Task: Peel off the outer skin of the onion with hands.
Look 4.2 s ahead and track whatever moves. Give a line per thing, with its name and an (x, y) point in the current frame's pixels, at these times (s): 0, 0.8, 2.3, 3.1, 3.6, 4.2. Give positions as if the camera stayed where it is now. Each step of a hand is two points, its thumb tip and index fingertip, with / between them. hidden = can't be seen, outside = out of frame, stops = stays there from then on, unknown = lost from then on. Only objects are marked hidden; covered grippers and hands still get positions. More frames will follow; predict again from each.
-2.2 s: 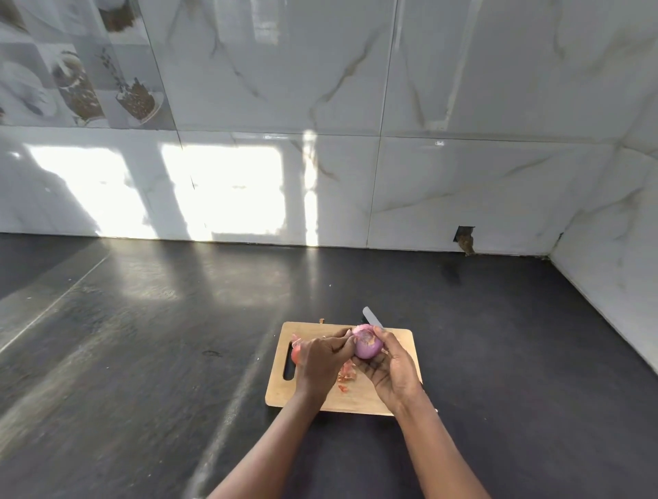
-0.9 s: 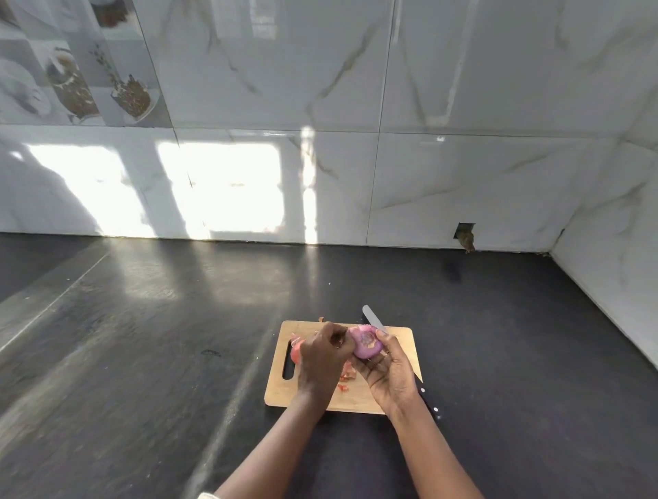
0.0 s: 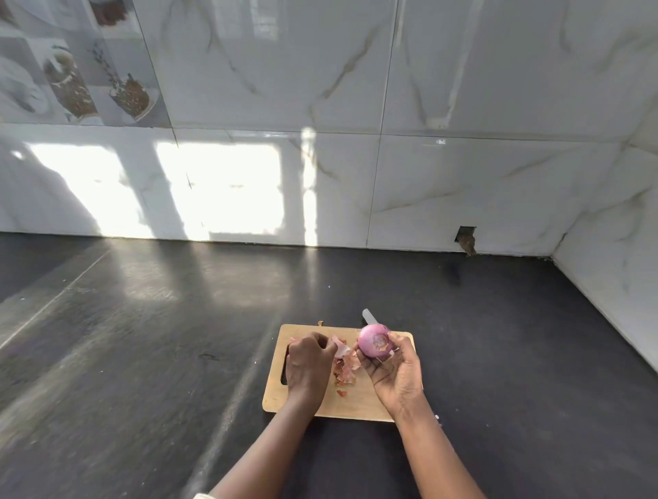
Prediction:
purple onion: (374, 341) (371, 343) (373, 360) (371, 345) (351, 330) (389, 354)
black-handled knife: (370, 318) (370, 318) (387, 343) (405, 351) (361, 365) (402, 354)
onion skins: (344, 363) (344, 363) (344, 363) (344, 363) (346, 379) (334, 348)
left hand: (333, 334)/(333, 346) (364, 352)/(360, 334) (358, 346)/(361, 336) (380, 356)/(368, 324) (362, 342)/(344, 310) (400, 372)/(386, 337)
right hand: (383, 333)/(371, 326) (366, 345)/(369, 324) (377, 353)/(388, 332) (407, 369)/(406, 373) (352, 366)/(354, 377) (406, 376)/(407, 374)

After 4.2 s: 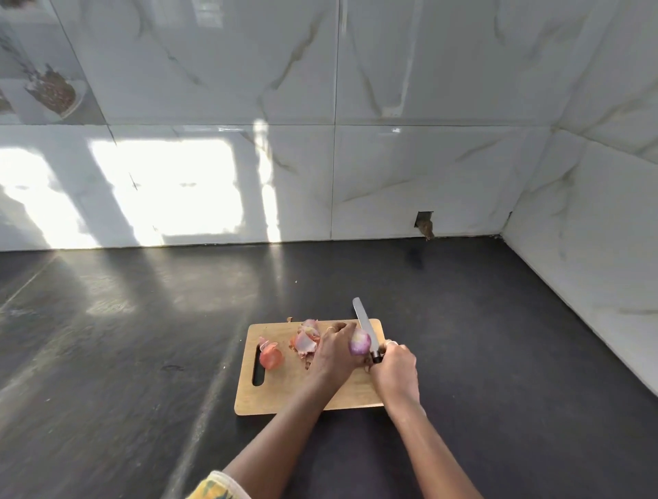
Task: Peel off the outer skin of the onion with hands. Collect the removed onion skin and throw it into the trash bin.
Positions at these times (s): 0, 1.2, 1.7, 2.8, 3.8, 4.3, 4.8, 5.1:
black-handled knife: (372, 341) (379, 353) stops
onion skins: (305, 343) (301, 344) (302, 342) (288, 355) (306, 354) (294, 359) (296, 345) (290, 343)
left hand: (371, 358)/(356, 326) (296, 313)/(284, 315) (291, 305)/(286, 306) (279, 355)/(291, 355) (284, 350)/(296, 333) (269, 327)/(282, 328) (253, 329)/(275, 328) (273, 317)/(300, 314)
right hand: (377, 361)/(378, 359) (303, 328)/(297, 321) (314, 325)/(302, 315) (284, 356)/(281, 335) (293, 343)/(295, 333) (281, 371)/(288, 338) (291, 349)/(290, 341) (288, 333)/(275, 334)

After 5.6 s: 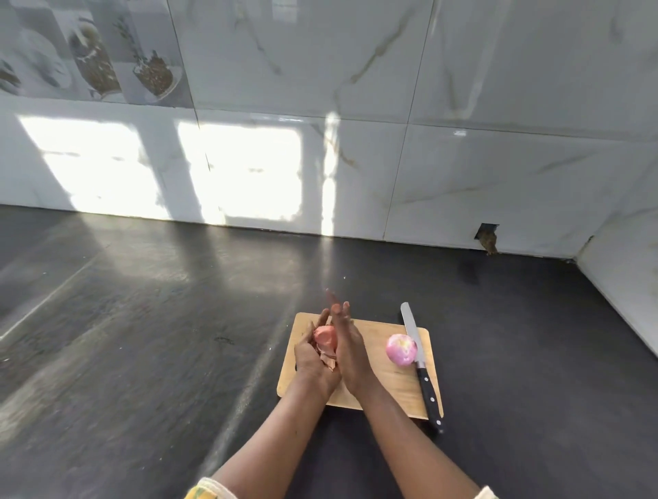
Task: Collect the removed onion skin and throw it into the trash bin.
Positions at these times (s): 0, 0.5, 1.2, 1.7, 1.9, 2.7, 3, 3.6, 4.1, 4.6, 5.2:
onion skins: (326, 343) (293, 331) (285, 333) (292, 338) (293, 338) (298, 344) (297, 345) (331, 344) (412, 360) outside outside
left hand: (316, 320)/(333, 308) (280, 317)/(293, 306) (265, 321)/(278, 310) (271, 324)/(287, 315) (273, 326)/(290, 317) (277, 331)/(293, 323) (277, 330)/(293, 322) (313, 325)/(330, 318) (397, 330)/(424, 331) outside outside
right hand: (335, 302)/(326, 292) (342, 332)/(342, 322) (320, 387)/(305, 349) (360, 335)/(354, 323) (361, 353)/(361, 332) (330, 349)/(331, 352) (354, 401)/(344, 392) (347, 331)/(343, 329) (438, 344)/(420, 335) outside outside

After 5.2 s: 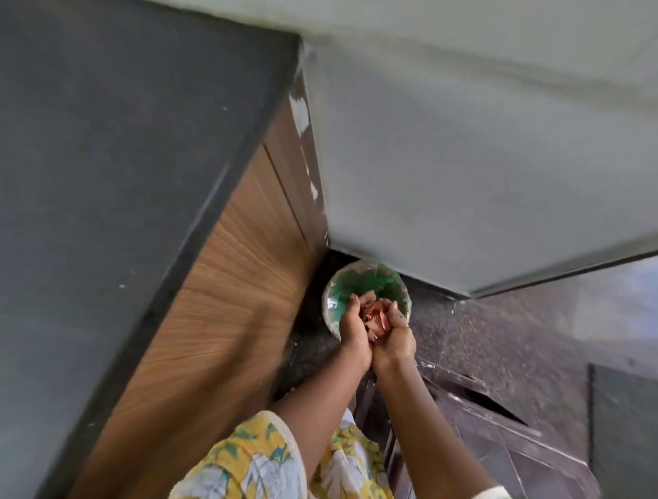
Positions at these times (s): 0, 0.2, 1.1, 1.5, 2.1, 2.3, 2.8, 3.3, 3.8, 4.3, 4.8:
onion skins: (375, 316) (373, 317) (362, 299) (362, 299) hidden hidden hidden hidden hidden hidden hidden
left hand: (354, 298)/(377, 298) (363, 303)/(380, 304) (371, 305)/(369, 308) (374, 311)/(373, 312) (365, 287)/(377, 294) (332, 239)/(346, 244) (122, 152)/(163, 135) outside outside outside outside
right hand: (386, 305)/(378, 301) (379, 311)/(370, 302) (380, 303)/(378, 308) (394, 302)/(392, 306) (365, 283)/(355, 295) (341, 233)/(324, 246) (144, 123)/(156, 133) outside outside outside outside

